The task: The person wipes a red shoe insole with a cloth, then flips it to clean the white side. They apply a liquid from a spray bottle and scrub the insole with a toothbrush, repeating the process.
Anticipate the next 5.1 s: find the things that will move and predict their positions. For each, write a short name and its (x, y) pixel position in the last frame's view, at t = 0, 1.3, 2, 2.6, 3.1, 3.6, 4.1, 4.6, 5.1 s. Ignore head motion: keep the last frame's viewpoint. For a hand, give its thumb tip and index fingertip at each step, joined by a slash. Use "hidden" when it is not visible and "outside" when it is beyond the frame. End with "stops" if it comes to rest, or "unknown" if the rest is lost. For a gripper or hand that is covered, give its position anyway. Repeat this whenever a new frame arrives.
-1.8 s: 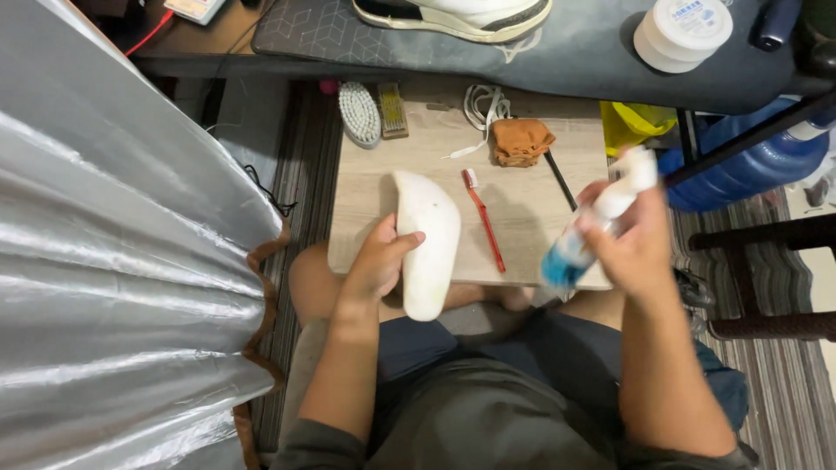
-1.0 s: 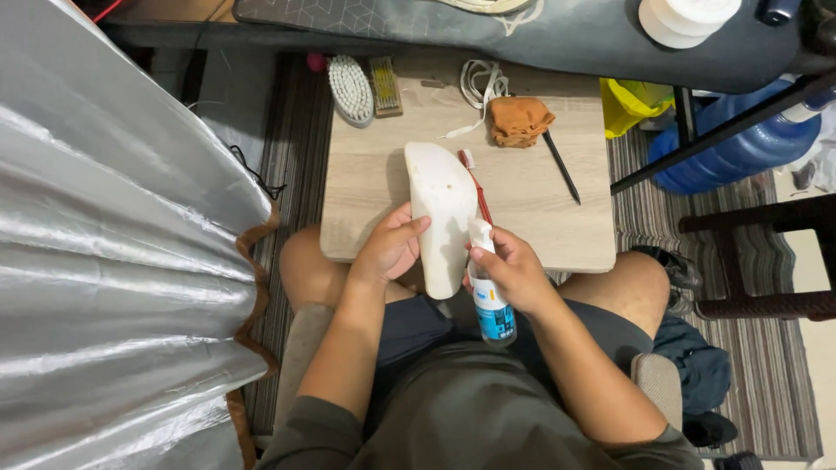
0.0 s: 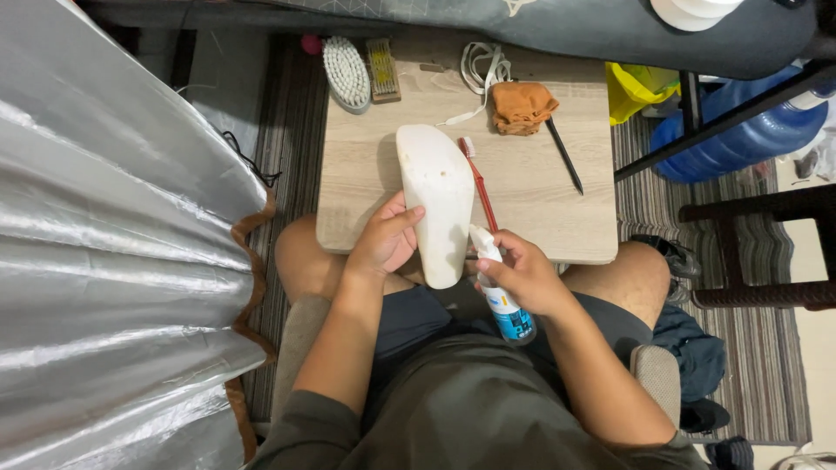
white shoe insole: (439, 205) (439, 205) (437, 203) (434, 206) (406, 205) (410, 206) (417, 206) stops
spray bottle with blue label: (503, 291) (484, 284) (487, 281) (513, 266) (652, 114) (627, 111) stops
left hand: (424, 210)/(430, 188) (426, 214)/(433, 191) (427, 213)/(433, 190) (423, 208)/(429, 187) (395, 206)/(365, 161) (429, 255)/(385, 174) (433, 249)/(396, 183) unknown
right hand: (475, 263)/(476, 253) (458, 261)/(461, 243) (461, 252)/(463, 225) (493, 243)/(493, 211) (669, 91)/(682, 75) (628, 107)/(658, 77) (561, 179)/(592, 161) (565, 184)/(571, 165) (577, 194)/(572, 176)

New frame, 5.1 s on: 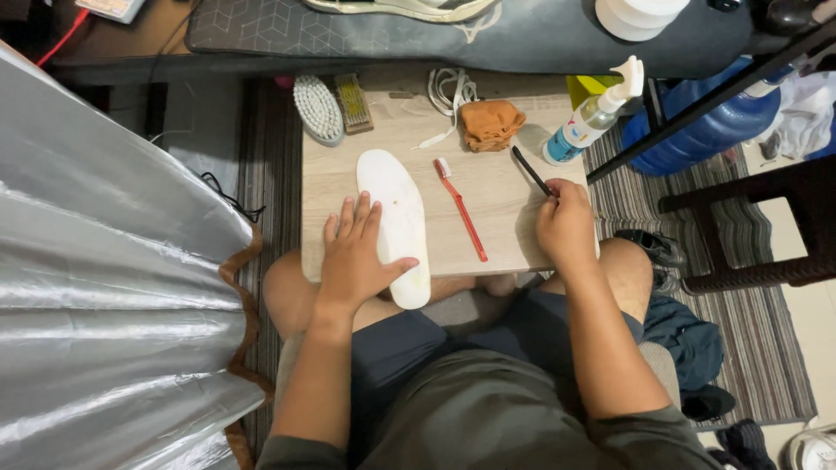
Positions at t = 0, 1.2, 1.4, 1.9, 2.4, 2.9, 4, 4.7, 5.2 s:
white shoe insole: (398, 227) (403, 226) (409, 227) (428, 231) (434, 224) stops
red toothbrush: (464, 210) (449, 240) (458, 227) (473, 248) (484, 252) (500, 230) (488, 247) (483, 222) (473, 237)
left hand: (417, 265)/(375, 208) (421, 265)/(380, 208) (427, 272)/(389, 209) (435, 284)/(416, 207) (435, 269)/(431, 196) (436, 267)/(431, 196) (432, 260)/(434, 194) (441, 264)/(435, 191) (442, 265)/(435, 192)
right hand: (552, 201)/(546, 185) (464, 251)/(449, 237) (478, 241)/(465, 230) (495, 260)/(475, 252) (498, 270)/(482, 254) (510, 245)/(508, 239) (493, 259)/(487, 248) (488, 237)/(484, 223) (474, 252)/(472, 243)

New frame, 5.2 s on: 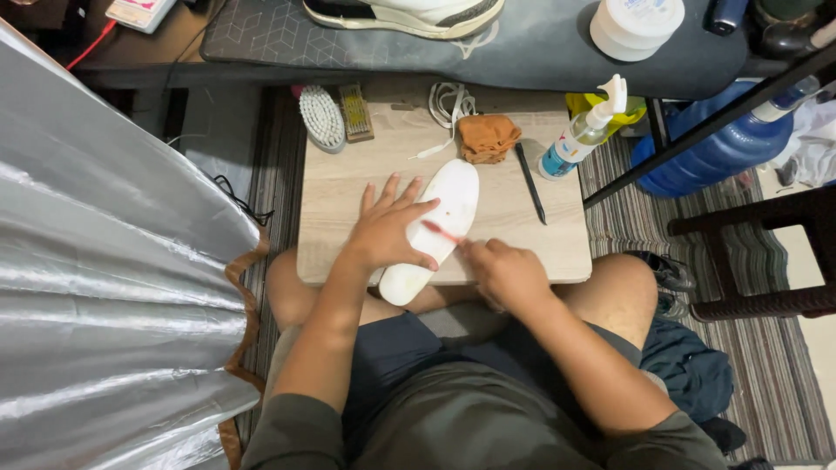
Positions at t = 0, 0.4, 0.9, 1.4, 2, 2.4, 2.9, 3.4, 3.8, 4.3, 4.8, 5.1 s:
red toothbrush: (469, 245) (472, 237) (464, 243) (458, 253) (460, 254) (460, 258) (459, 257) (467, 237) (475, 226) (474, 223) (469, 225) (460, 260)
left hand: (440, 272)/(437, 202) (440, 272)/(437, 201) (439, 272)/(432, 196) (442, 271)/(424, 191) stops
right hand: (473, 262)/(471, 253) (478, 253)/(472, 239) (470, 258)/(463, 244) (464, 268)/(457, 255) (467, 267)/(461, 257) (462, 265)/(457, 260) (459, 265)/(455, 260) (468, 247)/(462, 240) (477, 232)/(473, 227) (472, 231)/(470, 224) (470, 232)/(468, 227) (464, 264)/(457, 258)

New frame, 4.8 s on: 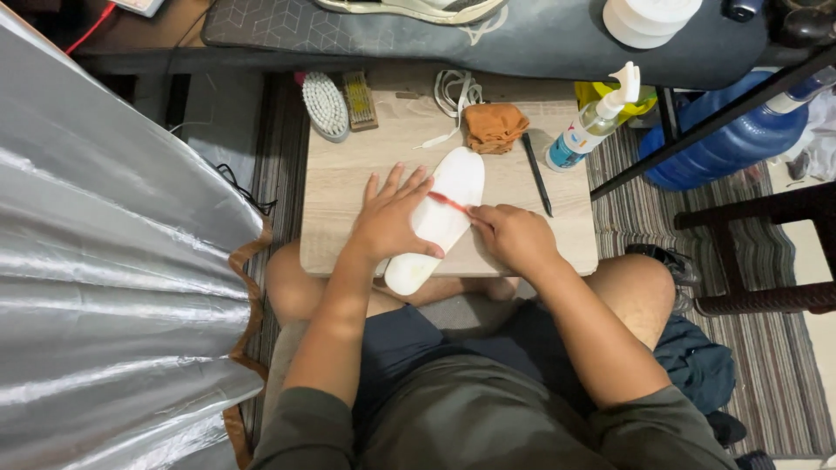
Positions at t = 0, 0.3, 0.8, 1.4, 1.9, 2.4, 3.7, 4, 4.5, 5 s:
red toothbrush: (474, 215) (464, 251) (475, 249) (495, 239) (499, 227) (497, 223) (494, 250) (500, 231) (501, 231) (497, 238)
right hand: (475, 223)/(473, 217) (469, 255)/(461, 249) (480, 259)/(475, 251) (504, 252)/(499, 242) (504, 239)/(502, 230) (501, 230)/(507, 225) (494, 251)/(500, 255) (502, 233)/(513, 242) (504, 231)/(512, 239) (497, 237)/(505, 244)

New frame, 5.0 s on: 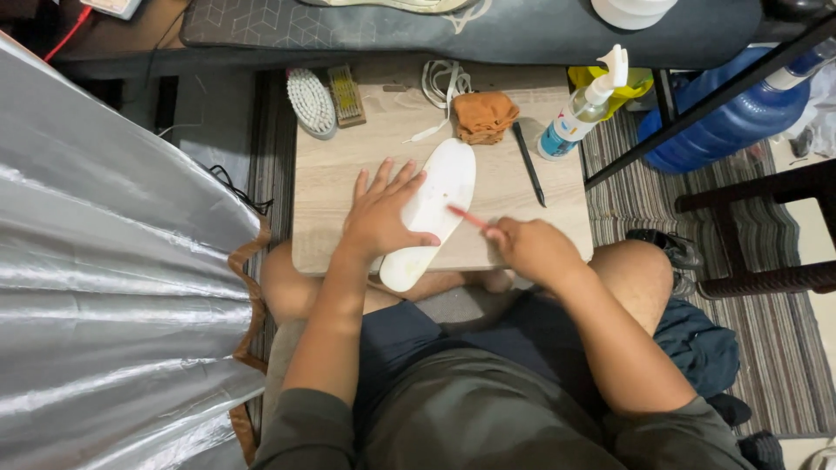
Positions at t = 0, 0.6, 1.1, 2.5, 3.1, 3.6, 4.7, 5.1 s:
red toothbrush: (490, 231) (481, 248) (484, 235) (502, 211) (493, 230) (490, 233) (481, 252) (498, 209)
left hand: (443, 242)/(423, 174) (441, 243)/(422, 174) (443, 242)/(422, 174) (443, 241)/(422, 173) (444, 240)/(424, 173) (437, 238)/(419, 179) (435, 268)/(414, 198) (437, 268)/(415, 198)
right hand: (489, 230)/(498, 237) (480, 247)/(489, 256) (481, 236)/(494, 243) (502, 212)/(514, 218) (492, 230)/(506, 237) (488, 234)/(502, 240) (479, 254)/(488, 258) (496, 207)/(510, 216)

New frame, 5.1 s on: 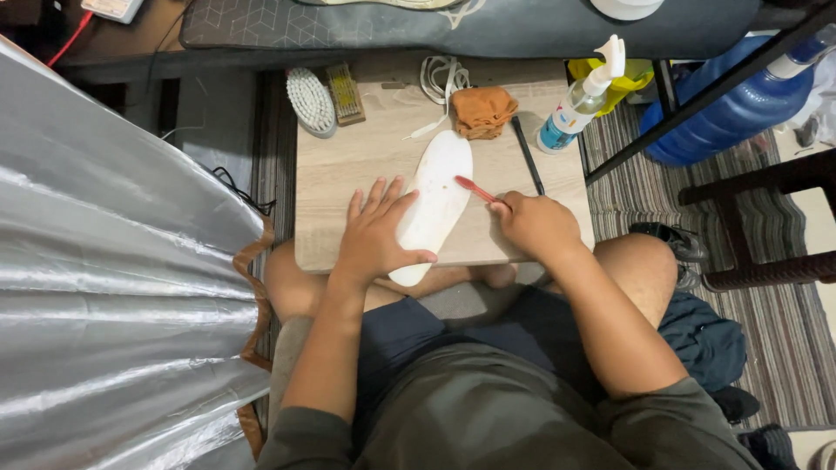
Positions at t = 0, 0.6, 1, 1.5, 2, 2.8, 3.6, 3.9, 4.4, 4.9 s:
spray bottle with blue label: (579, 104) (579, 104) (579, 104) (579, 104) (579, 104) (578, 102) (483, 261) (485, 258) (502, 252) (593, 109)
red toothbrush: (498, 204) (494, 208) (491, 211) (513, 196) (507, 200) (501, 198) stops
left hand: (438, 264)/(414, 195) (438, 263)/(413, 196) (438, 263)/(413, 198) (438, 262)/(408, 202) (381, 205)/(375, 208) (423, 239)/(400, 190) (436, 250)/(410, 197) (435, 250)/(411, 197) (435, 248)/(410, 196) (429, 238)/(405, 191)
right hand: (496, 202)/(509, 211) (493, 207)/(508, 214) (491, 212)/(508, 218) (525, 227)/(522, 193) (509, 224)/(518, 193) (569, 108)/(617, 50) (455, 232)/(455, 223) (455, 231)/(455, 217) (472, 221)/(476, 203) (605, 90)/(625, 65)

